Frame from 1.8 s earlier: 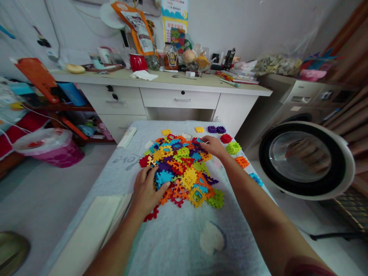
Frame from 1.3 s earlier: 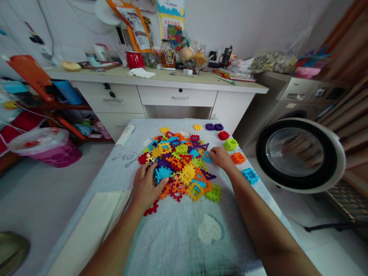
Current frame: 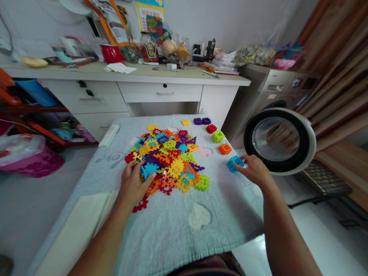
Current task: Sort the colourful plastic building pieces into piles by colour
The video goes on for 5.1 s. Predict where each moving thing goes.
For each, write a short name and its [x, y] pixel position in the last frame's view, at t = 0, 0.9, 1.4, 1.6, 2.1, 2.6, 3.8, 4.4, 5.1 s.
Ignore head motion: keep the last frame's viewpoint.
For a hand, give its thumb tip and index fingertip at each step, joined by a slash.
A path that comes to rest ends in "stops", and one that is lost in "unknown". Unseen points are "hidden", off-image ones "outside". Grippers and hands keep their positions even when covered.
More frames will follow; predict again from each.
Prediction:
orange building piece: hidden hidden hidden [197, 175] [197, 175] [199, 175] [225, 146] stops
solid blue building piece: [187, 176] [188, 174] [190, 170] [191, 167] stops
right hand: [234, 165]/[238, 161] [191, 178]/[187, 168] [195, 168]/[192, 166] [198, 165]/[195, 164] [203, 162]/[200, 159] [198, 180]/[194, 165] [228, 150]/[224, 140] [230, 149]/[225, 140] [206, 162]/[201, 158]

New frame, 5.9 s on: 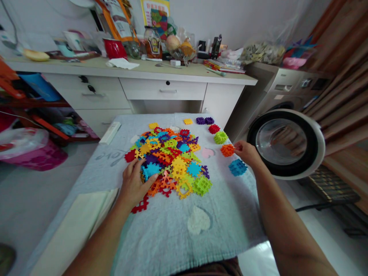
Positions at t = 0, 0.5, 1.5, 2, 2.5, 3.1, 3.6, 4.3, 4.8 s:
solid blue building piece: [194, 169] [194, 169] [195, 168] [212, 157] [240, 165] stops
yellow open-frame building piece: hidden hidden hidden hidden [193, 169] [193, 169] [182, 168] [198, 130] [187, 120]
right hand: [235, 151]/[234, 148] [222, 152]/[220, 149] [194, 174]/[193, 161] [212, 164]/[211, 153] [238, 169]/[239, 159] [196, 175]/[194, 167] [178, 176]/[179, 165] [199, 135]/[195, 126] [190, 124]/[188, 117]

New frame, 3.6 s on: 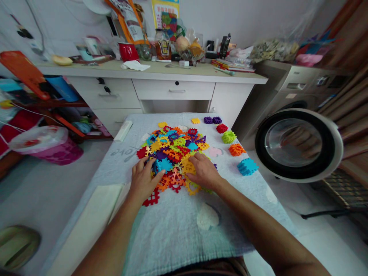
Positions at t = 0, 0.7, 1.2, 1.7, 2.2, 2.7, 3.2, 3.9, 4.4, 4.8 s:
yellow open-frame building piece: [190, 166] [206, 130] [195, 119] stops
solid yellow building piece: [188, 163] [188, 163] [188, 163] [188, 163] [188, 163] [188, 163] [188, 163] [187, 162] [189, 154] [198, 133]
left hand: [162, 170]/[156, 160] [161, 168]/[154, 159] [160, 165]/[153, 157] [160, 164]/[154, 157] [160, 165]/[153, 156] [160, 165]/[156, 157] [164, 166]/[158, 156] [150, 143]/[149, 144] [146, 140]/[148, 140] [153, 143]/[152, 140]
right hand: [187, 173]/[188, 163] [207, 134]/[204, 125] [198, 123]/[196, 116] [197, 123]/[194, 120] [200, 124]/[199, 120] [200, 143]/[194, 136] [200, 137]/[197, 133] [190, 162]/[190, 156] [190, 161]/[185, 148] [198, 138]/[196, 129]

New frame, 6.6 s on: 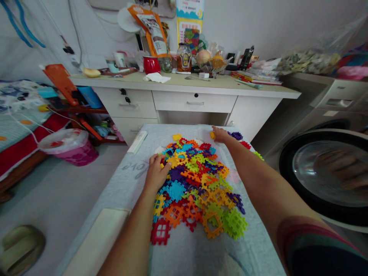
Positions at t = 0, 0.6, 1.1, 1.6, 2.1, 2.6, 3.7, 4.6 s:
right hand: [214, 141]/[211, 127] [227, 139]/[223, 127] [226, 140]/[222, 128] [219, 140]/[214, 128] [215, 141]/[209, 128] [216, 140]/[210, 129] [212, 148]/[209, 139] [217, 154]/[214, 147]

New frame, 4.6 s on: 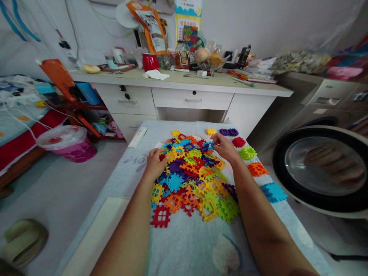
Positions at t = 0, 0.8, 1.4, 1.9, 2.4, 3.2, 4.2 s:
blue open-frame building piece: [208, 146] [202, 150] [275, 184] [277, 192] stops
right hand: [214, 148]/[211, 141] [204, 159]/[200, 148] [277, 193]/[265, 176] [283, 201]/[269, 182] [228, 194]/[228, 186] [224, 190]/[223, 171] [218, 226]/[222, 183]

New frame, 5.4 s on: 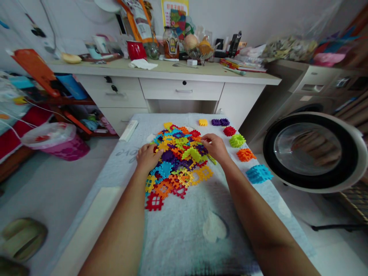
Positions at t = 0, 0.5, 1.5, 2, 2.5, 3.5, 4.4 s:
lime green building piece: hidden hidden [199, 149] [203, 146] [205, 138] [236, 140] [238, 139]
right hand: [203, 141]/[200, 142] [193, 178]/[189, 166] [201, 153]/[195, 158] [207, 151]/[202, 141] [206, 144]/[209, 132] [241, 144]/[232, 135] [199, 177]/[198, 165]

